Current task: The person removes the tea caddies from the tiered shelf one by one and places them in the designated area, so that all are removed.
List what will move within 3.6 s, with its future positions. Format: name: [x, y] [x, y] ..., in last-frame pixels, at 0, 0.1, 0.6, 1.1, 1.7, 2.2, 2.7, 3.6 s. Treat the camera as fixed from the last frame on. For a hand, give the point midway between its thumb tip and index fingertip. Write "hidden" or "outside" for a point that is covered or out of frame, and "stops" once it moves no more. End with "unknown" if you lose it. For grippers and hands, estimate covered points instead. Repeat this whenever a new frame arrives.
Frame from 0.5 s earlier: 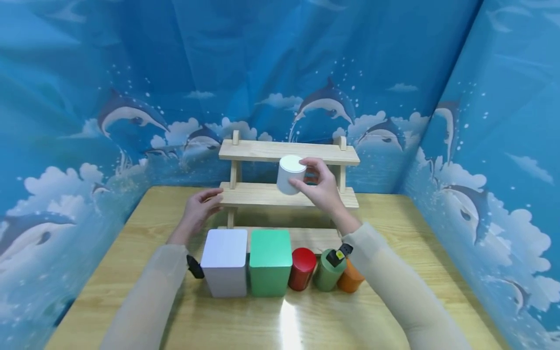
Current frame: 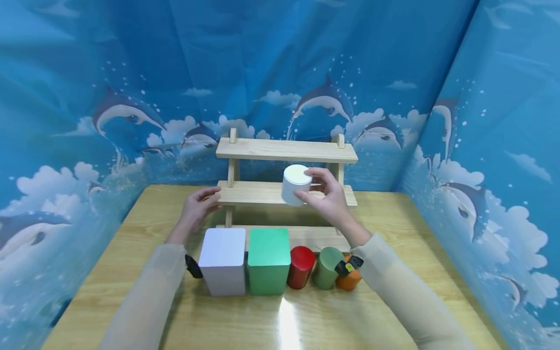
white cylindrical tea caddy: [296, 185] [299, 186] [312, 197] [335, 208] [354, 224] [369, 237] [379, 250] [377, 268]
right hand: [302, 183] [304, 185] [319, 198] [342, 210] [362, 227] [377, 239] [388, 252] [382, 271]

